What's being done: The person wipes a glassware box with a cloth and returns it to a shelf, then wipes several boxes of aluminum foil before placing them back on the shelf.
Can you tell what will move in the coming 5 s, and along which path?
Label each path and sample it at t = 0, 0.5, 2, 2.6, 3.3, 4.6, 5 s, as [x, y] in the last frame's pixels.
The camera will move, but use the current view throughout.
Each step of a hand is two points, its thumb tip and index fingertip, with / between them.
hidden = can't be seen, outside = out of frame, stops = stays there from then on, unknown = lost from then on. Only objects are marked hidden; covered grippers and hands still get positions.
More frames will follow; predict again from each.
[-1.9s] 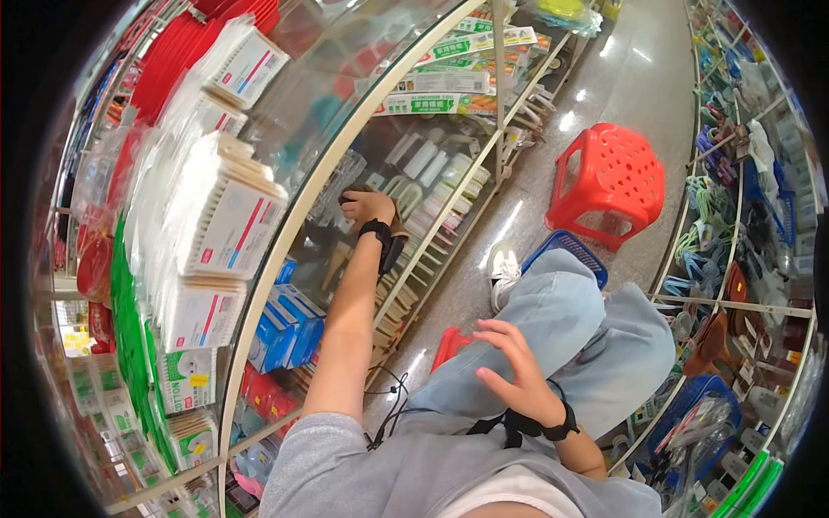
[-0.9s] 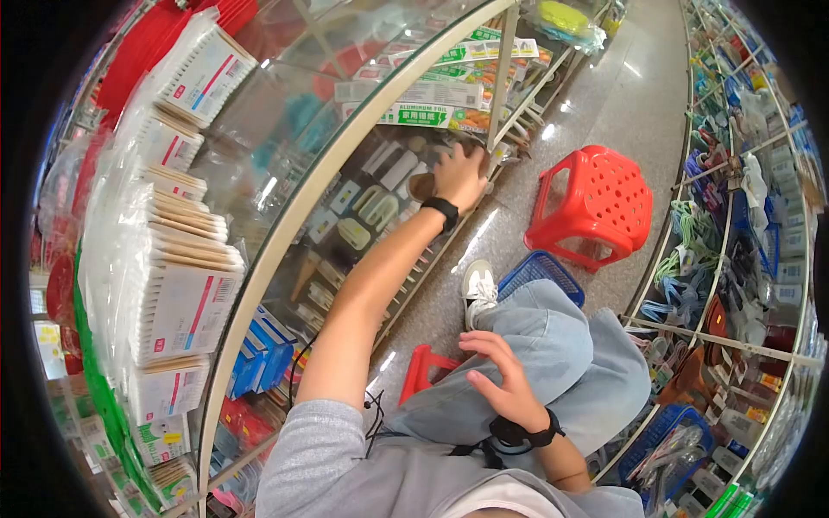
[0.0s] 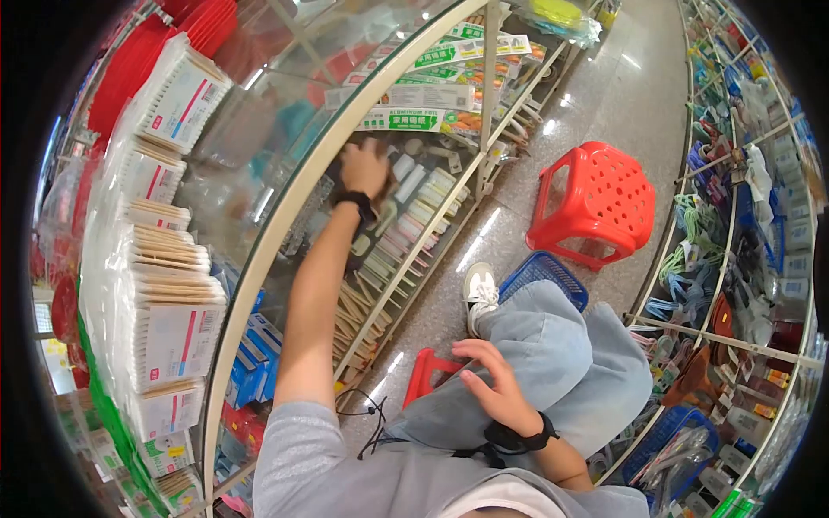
brown cloth: [378, 181] [367, 169] hidden [386, 259] [390, 232] [392, 213] [392, 213]
clear glassware box: [301, 219] [301, 219] hidden hidden hidden [282, 198] [290, 203]
left hand: [384, 160]/[373, 141] [364, 143]/[346, 133] [378, 182]/[354, 159] [403, 279]/[381, 252] [407, 248]/[390, 225] [315, 219]/[298, 198] [313, 217]/[297, 197]
right hand: [464, 376]/[457, 353] [474, 379]/[468, 357] [464, 366]/[458, 351] [430, 375]/[419, 363] [427, 383]/[416, 369] [433, 383]/[427, 366] [436, 382]/[431, 365]

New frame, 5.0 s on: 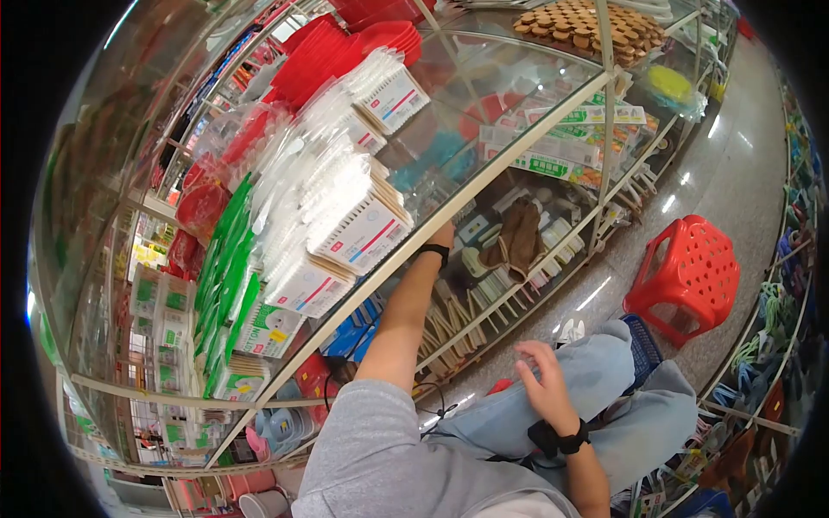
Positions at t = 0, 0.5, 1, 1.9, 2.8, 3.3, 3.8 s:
brown cloth: [518, 237] [518, 237] [518, 237] [518, 237] [518, 208] [544, 219] [556, 253]
clear glassware box: [438, 207] [437, 221] [414, 239] [411, 232] stops
left hand: [451, 226]/[442, 206] [442, 241]/[433, 216] [425, 258]/[415, 235] [498, 253]/[479, 218] [538, 209]/[536, 184] [570, 221]/[576, 201] [556, 258]/[569, 245]
right hand: [521, 365]/[521, 351] [521, 364]/[522, 350] [522, 367]/[523, 353] [522, 371]/[526, 356] [535, 372]/[538, 357] [515, 359]/[513, 345] [528, 344]/[541, 316]

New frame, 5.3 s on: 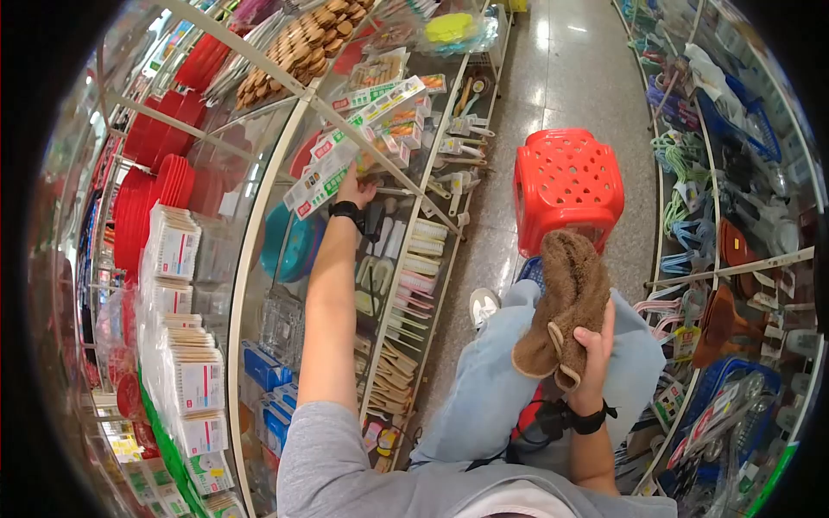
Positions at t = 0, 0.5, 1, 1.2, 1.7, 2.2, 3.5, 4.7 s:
brown cloth: [567, 300] [554, 297] [532, 296] [529, 295] [515, 304] [511, 297] [551, 395] outside
aluminum foil box: [339, 175] [337, 164] [350, 160] [352, 152] [359, 182] [367, 184] [475, 464] [460, 395]
left hand: [352, 160]/[357, 169] [366, 154]/[367, 148] [378, 147]/[382, 148] [378, 139]/[383, 141] [339, 184]/[347, 199] [367, 164]/[372, 172] [463, 423]/[498, 400] [429, 415]/[473, 391]
right hand: [582, 331]/[595, 285] [568, 322]/[582, 281] [545, 319]/[564, 278] [541, 318]/[561, 277] [527, 326]/[544, 281] [519, 321]/[539, 273] [558, 440]/[545, 434] outside

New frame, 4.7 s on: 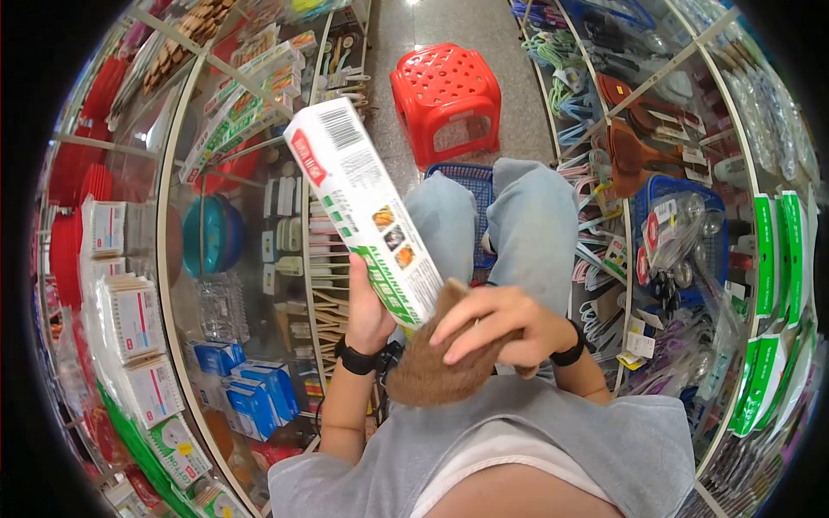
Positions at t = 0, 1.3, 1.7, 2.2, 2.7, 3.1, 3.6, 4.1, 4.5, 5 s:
brown cloth: [447, 356] [489, 184] [434, 353] [441, 245] [432, 248] [416, 229] stops
aluminum foil box: [369, 220] [434, 240] [369, 220] [406, 258] [307, 221] [265, 159] [269, 152] [270, 157] [265, 157] [253, 154]
left hand: [348, 255]/[386, 229] [400, 259]/[425, 229] [319, 223]/[383, 214] [373, 234]/[408, 221] [287, 204]/[303, 199] [249, 161]/[259, 159] [259, 160]/[252, 166] [266, 144]/[254, 167] [260, 143]/[241, 173] [247, 143]/[235, 165]
right hand: [495, 351]/[456, 355] [490, 234]/[497, 172] [485, 395]/[449, 394] [476, 285]/[450, 250] [464, 272]/[439, 235] [450, 245]/[422, 216] stops

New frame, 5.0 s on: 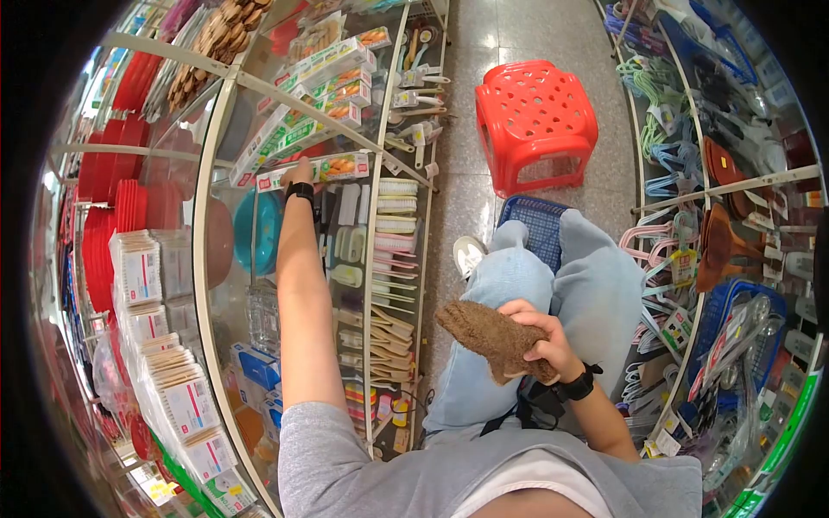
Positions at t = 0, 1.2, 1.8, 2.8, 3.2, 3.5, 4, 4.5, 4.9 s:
brown cloth: [495, 339] [522, 332] [521, 329] [558, 341] [504, 417] [538, 369] [564, 334] [460, 396] [518, 360]
aluminum foil box: [268, 135] [270, 133] [269, 140] [463, 395] [495, 391] [495, 397] [480, 348] [485, 357] [480, 367]
left hand: [306, 156]/[293, 176] [304, 130]/[288, 114] [293, 120]/[282, 104] [421, 424]/[416, 382] [497, 429]/[441, 414] [484, 436]/[444, 410] [432, 423]/[430, 378] [401, 433]/[409, 382] [409, 441]/[414, 389]
right hand: [527, 359]/[506, 324] [552, 341]/[524, 305] [553, 335]/[524, 303] [572, 376]/[575, 326] [543, 450]/[523, 443] [540, 415]/[529, 399] [563, 360]/[564, 335] [491, 424]/[466, 419] [512, 402]/[509, 382]

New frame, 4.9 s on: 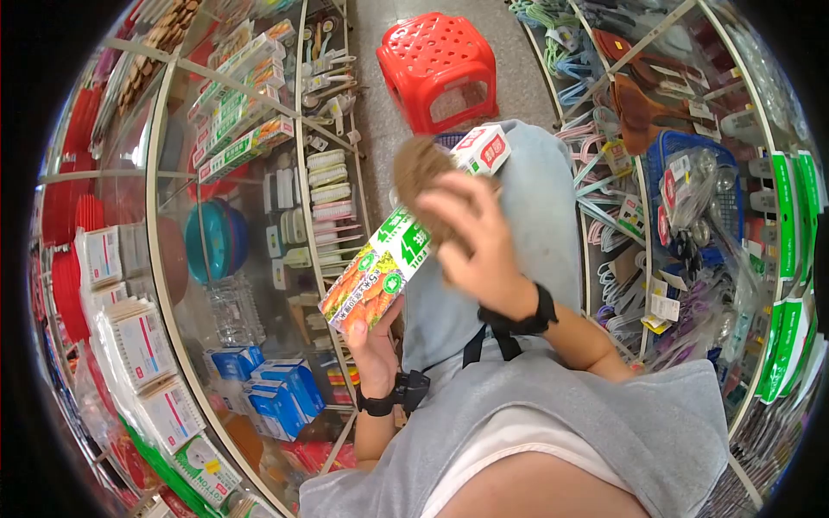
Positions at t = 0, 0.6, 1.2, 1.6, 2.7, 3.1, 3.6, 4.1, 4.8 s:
brown cloth: [430, 181] [492, 128] [460, 148] [421, 256] [400, 218] [407, 223] [440, 233] [475, 210] [473, 220]
aluminum foil box: [412, 233] [427, 236] [427, 206] [392, 185] [486, 188] [465, 196] [358, 228] [334, 241] [309, 205]
left hand: [356, 321]/[355, 277] [372, 335]/[404, 294] [369, 326]/[412, 285] [358, 326]/[409, 295] [444, 311]/[487, 322] [398, 295]/[389, 277] [416, 281]/[364, 239] [318, 243]/[333, 237] [290, 203]/[311, 197]
right hand: [448, 239]/[428, 202] [496, 180]/[486, 142] [499, 184]/[486, 138] [476, 287]/[445, 243] [510, 274]/[459, 188] [482, 283]/[462, 203] [438, 249]/[436, 208] [494, 199]/[490, 173] [491, 206]/[484, 181]

